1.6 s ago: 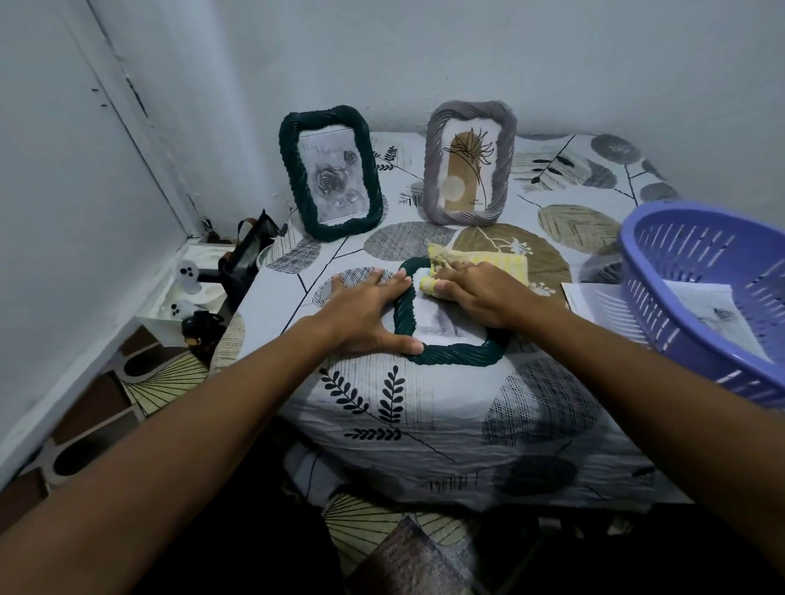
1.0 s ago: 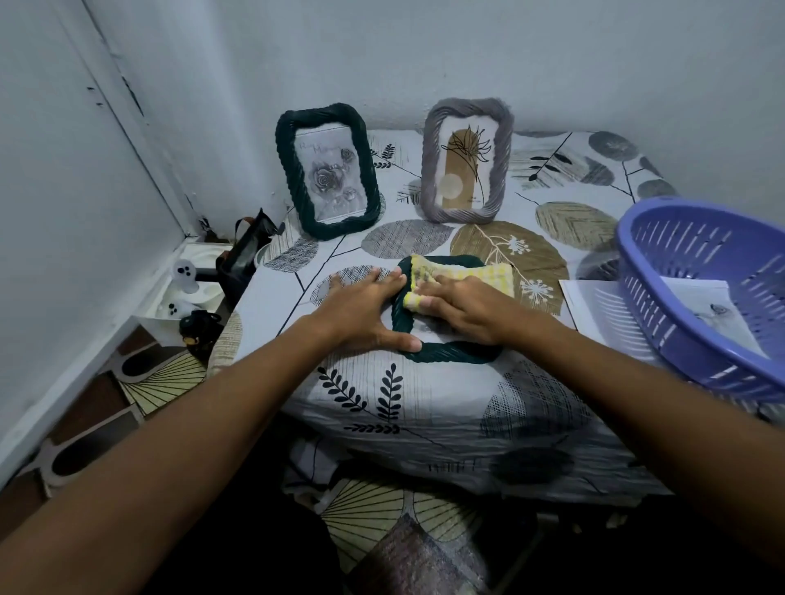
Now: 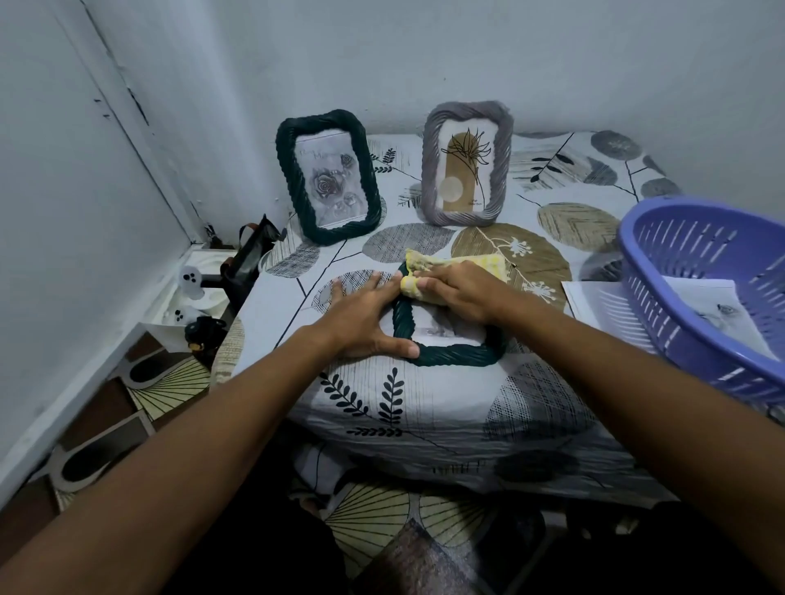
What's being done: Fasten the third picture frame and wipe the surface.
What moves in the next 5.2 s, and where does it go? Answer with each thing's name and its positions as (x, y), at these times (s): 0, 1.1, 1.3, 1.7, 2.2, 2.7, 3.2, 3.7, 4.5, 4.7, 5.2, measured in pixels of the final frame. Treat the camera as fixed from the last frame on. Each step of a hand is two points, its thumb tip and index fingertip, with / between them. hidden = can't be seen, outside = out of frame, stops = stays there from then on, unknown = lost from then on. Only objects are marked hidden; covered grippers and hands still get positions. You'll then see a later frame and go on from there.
green picture frame with cat picture: (448, 317) (447, 311) (447, 310) (447, 310) (447, 310) (447, 310) (450, 309) (459, 274) (553, 168) (582, 135) (612, 148)
yellow checked cloth: (454, 270) (492, 249) (489, 236) (386, 268) (306, 310) (302, 318) (293, 313) stops
left hand: (422, 352)/(410, 272) (421, 351)/(405, 276) (415, 294)/(405, 264) (374, 262)/(360, 255) (295, 300)/(274, 275) (295, 294)/(258, 263) (429, 295)/(408, 274) (405, 262)/(397, 238) (482, 116)/(523, 135) (523, 70)/(562, 104) (585, 71)/(606, 118)
right hand: (421, 281)/(419, 289) (500, 209)/(491, 241) (524, 191)/(495, 198) (418, 230)/(384, 245) (313, 301)/(324, 297) (318, 289)/(348, 288) (506, 286)/(509, 300) (509, 274)/(519, 250) (647, 109)/(605, 123) (696, 50)/(625, 103) (704, 66)/(628, 115)

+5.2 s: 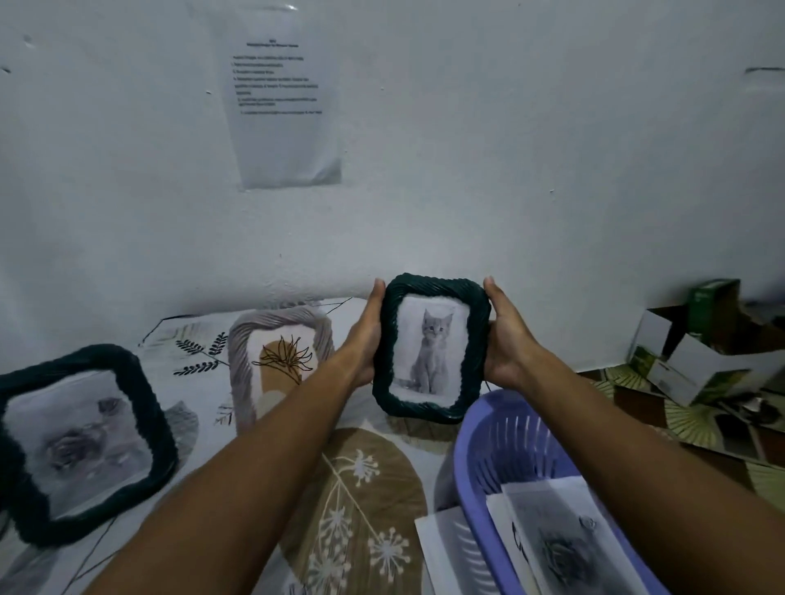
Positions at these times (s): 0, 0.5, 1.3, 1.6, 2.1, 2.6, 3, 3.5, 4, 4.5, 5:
green picture frame with cat picture: (430, 348) (433, 363) (431, 363) (432, 363) (429, 366) (430, 366) (430, 366) (445, 388) stops
stack of white sheets with rose print: (451, 555) (451, 555) (451, 555) (451, 555) (451, 555) (451, 555) (451, 555) (451, 555) (451, 555) (489, 587) (486, 570)
purple plastic basket: (546, 503) (546, 503) (546, 503) (546, 503) (546, 503) (546, 503) (546, 503) (546, 503) (571, 476) (579, 486) (593, 506)
left hand: (384, 278)/(421, 309) (395, 299)/(427, 317) (392, 301)/(418, 334) (395, 299)/(416, 340) (393, 303)/(416, 341) (392, 305)/(415, 341) (395, 300)/(397, 326) (415, 433)/(419, 447) (432, 557)/(439, 560) (432, 553)/(454, 571) (464, 587)/(469, 579)
right hand: (482, 275)/(437, 312) (471, 308)/(462, 331) (470, 301)/(452, 330) (472, 306)/(458, 342) (471, 310)/(460, 343) (469, 311)/(457, 342) (477, 302)/(466, 335) (496, 399)/(502, 415) (483, 591)/(507, 589) outside outside

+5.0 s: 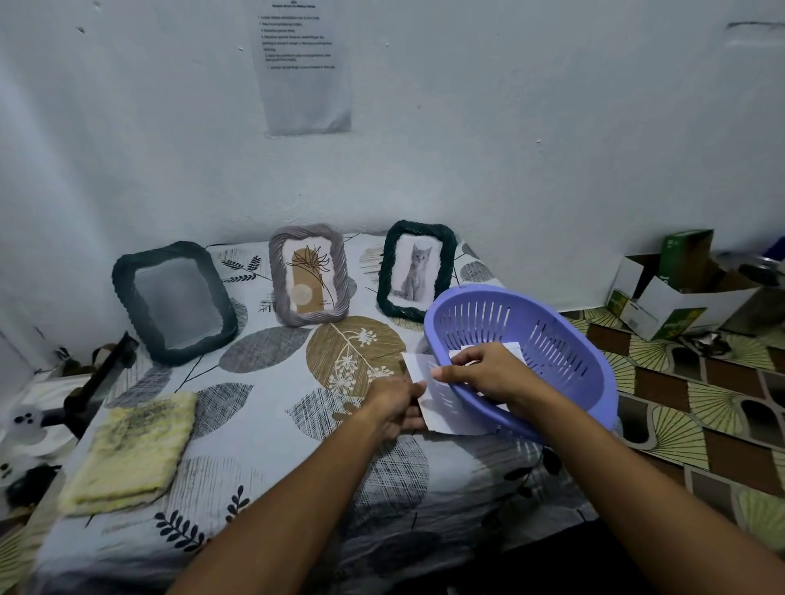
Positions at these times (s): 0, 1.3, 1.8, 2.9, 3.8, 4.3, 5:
stack of white sheets with rose print: (445, 397) (378, 315) (450, 285) (495, 310) (496, 369) (497, 376) (497, 379)
left hand: (425, 388)/(430, 388) (346, 312)/(351, 313) (413, 263)/(414, 260) (459, 301)/(459, 294) (449, 320)/(432, 314) (450, 324)/(432, 313) (442, 329)/(430, 319)
right hand: (430, 371)/(446, 380) (428, 305)/(430, 308) (460, 278)/(457, 281) (516, 302)/(519, 299) (507, 349)/(520, 350) (507, 365)/(528, 354) (527, 322)/(528, 321)

